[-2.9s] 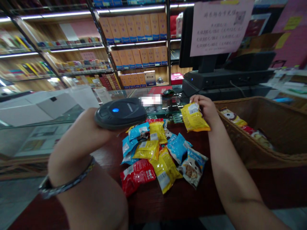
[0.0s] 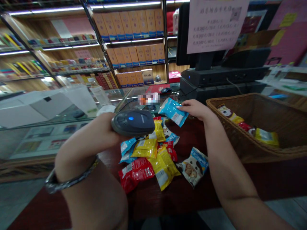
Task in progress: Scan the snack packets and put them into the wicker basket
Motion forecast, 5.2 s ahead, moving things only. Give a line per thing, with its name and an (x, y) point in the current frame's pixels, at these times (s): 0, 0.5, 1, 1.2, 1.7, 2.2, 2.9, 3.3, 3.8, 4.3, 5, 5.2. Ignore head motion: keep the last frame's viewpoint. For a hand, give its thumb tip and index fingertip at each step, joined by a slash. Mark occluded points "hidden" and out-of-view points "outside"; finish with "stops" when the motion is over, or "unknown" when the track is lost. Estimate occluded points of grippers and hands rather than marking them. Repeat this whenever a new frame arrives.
dark gray barcode scanner: (133, 123) (130, 119) (124, 114) (123, 114) (123, 114) (128, 117) (123, 114) stops
blue snack packet: (173, 112) (174, 107) (233, 120) (258, 126) stops
yellow snack packet: (158, 130) (158, 130) (158, 130) (158, 130) (155, 130) (170, 106) (219, 109) (252, 111) stops
blue snack packet: (171, 136) (171, 136) (171, 136) (171, 136) (171, 136) (171, 136) (171, 136) (171, 136) (172, 131) (173, 127) (179, 111) (178, 108)
left hand: (136, 134)/(141, 126) (134, 132)/(139, 123) (127, 128)/(130, 121) (126, 128)/(129, 122) (128, 129)/(130, 123) (131, 131)/(134, 122) (126, 129)/(128, 122) (125, 129)/(126, 123) (128, 128)/(130, 122) unknown
right hand: (176, 109)/(179, 112) (179, 101)/(181, 104) unknown

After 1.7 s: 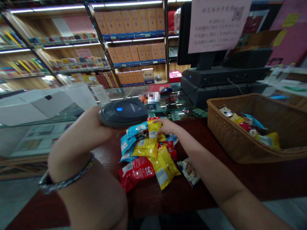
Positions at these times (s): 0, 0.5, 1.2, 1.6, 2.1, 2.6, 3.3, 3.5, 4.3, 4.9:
yellow snack packet: (155, 129) (171, 105) (220, 108) (253, 111) stops
blue snack packet: (171, 138) (171, 138) (171, 138) (171, 138) (173, 131) (174, 127) (180, 111) (178, 107) (172, 107) (170, 114)
right hand: (157, 135)/(153, 123) (174, 111)/(171, 95) unknown

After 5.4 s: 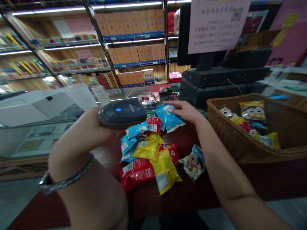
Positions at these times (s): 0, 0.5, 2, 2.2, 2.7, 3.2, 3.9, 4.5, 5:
dark gray barcode scanner: (123, 113) (124, 114) (121, 114) (121, 114) (118, 113) (117, 115) (140, 122) (140, 121) (135, 122)
blue snack packet: (169, 118) (168, 114) (252, 117) stops
blue snack packet: (193, 162) (193, 162) (193, 162) (193, 162) (194, 163) (172, 124) (183, 108) (186, 106) (191, 103)
left hand: (125, 128)/(129, 122) (126, 128)/(131, 121) (125, 128)/(128, 123) (124, 128)/(128, 122) (122, 128)/(126, 120) (122, 128)/(126, 120) (138, 132)/(147, 126) (139, 134)/(147, 127) (139, 134)/(144, 126)
right hand: (170, 112)/(164, 103) (170, 116)/(164, 99) (186, 145)/(185, 142) (189, 144)/(187, 143) (199, 157)/(194, 150) (186, 115)/(182, 116) (187, 98)/(191, 97) (190, 95)/(193, 95) (197, 91)/(199, 91)

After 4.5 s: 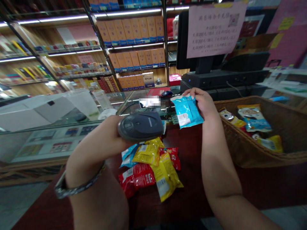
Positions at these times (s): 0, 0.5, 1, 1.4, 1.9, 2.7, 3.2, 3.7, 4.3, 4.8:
dark gray barcode scanner: (141, 126) (136, 127) (122, 123) (120, 123) (118, 124) (114, 122) (122, 122) (120, 121) (117, 119) (115, 119)
blue snack packet: (187, 111) (191, 108) (236, 101) hidden hidden (221, 123) stops
red snack packet: (154, 129) (154, 129) (154, 129) (154, 129) (154, 129) (156, 126) (165, 105) (169, 103) (248, 126) (241, 138)
left hand: (140, 138)/(148, 131) (140, 139)/(145, 131) (123, 131)/(128, 127) (124, 132)/(128, 126) (123, 135)/(126, 128) (123, 135)/(124, 127) (127, 135)/(131, 126) (125, 133)/(129, 123) (123, 133)/(125, 128) (123, 133)/(124, 127)
right hand: (190, 99)/(193, 98) (197, 95)/(199, 95) (258, 98)/(254, 85) (251, 91)/(258, 83) (200, 107)/(204, 110) (159, 121)/(161, 122) (175, 97)/(177, 100) (179, 94)/(181, 99) (237, 83)/(241, 84) (161, 124)/(166, 128)

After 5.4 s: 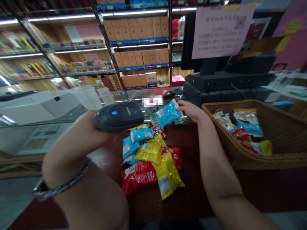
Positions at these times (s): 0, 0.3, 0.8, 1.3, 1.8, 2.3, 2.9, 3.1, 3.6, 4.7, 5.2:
dark gray barcode scanner: (119, 116) (123, 118) (122, 118) (120, 117) (118, 116) (117, 116) (125, 121) (125, 121) (123, 118) stops
blue snack packet: (168, 113) (173, 111) (180, 105) (265, 143) (278, 140) stops
yellow snack packet: (148, 152) (148, 152) (148, 152) (148, 152) (148, 152) (152, 148) (164, 118) (164, 117) (214, 80) (261, 140) (261, 140)
right hand: (176, 110)/(176, 109) (181, 105)/(183, 104) (189, 98)/(191, 97) (233, 91)/(246, 81) (153, 140)/(156, 138) (158, 152)/(155, 143) (169, 122)/(163, 112) (169, 121)/(164, 110) (213, 85)/(211, 80) (166, 141)/(155, 125) (164, 134)/(158, 126)

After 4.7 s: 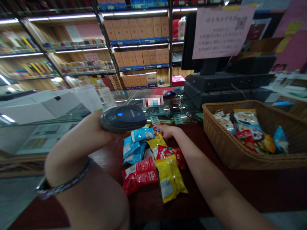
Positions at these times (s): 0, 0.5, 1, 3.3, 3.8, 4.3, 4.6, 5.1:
dark gray barcode scanner: (124, 118) (124, 118) (124, 119) (124, 119) (124, 119) (127, 121) (133, 125) (128, 122)
red snack packet: (157, 130) (160, 129) (159, 130) (253, 121) stops
yellow snack packet: (171, 178) (171, 178) (171, 178) (171, 178) (170, 180) (168, 133) (174, 126) (178, 123)
left hand: (129, 132)/(132, 124) (129, 133)/(132, 124) (131, 132)/(134, 123) (129, 131)/(133, 121) (129, 132)/(134, 124) (130, 135)/(135, 126) (130, 138)/(137, 132) (127, 136)/(135, 127)
right hand: (167, 141)/(156, 125) (164, 134)/(158, 126) (161, 137)/(156, 126) (168, 121)/(166, 116) (152, 167)/(153, 158) (168, 123)/(170, 122) (174, 117)/(176, 117) (179, 114)/(181, 114)

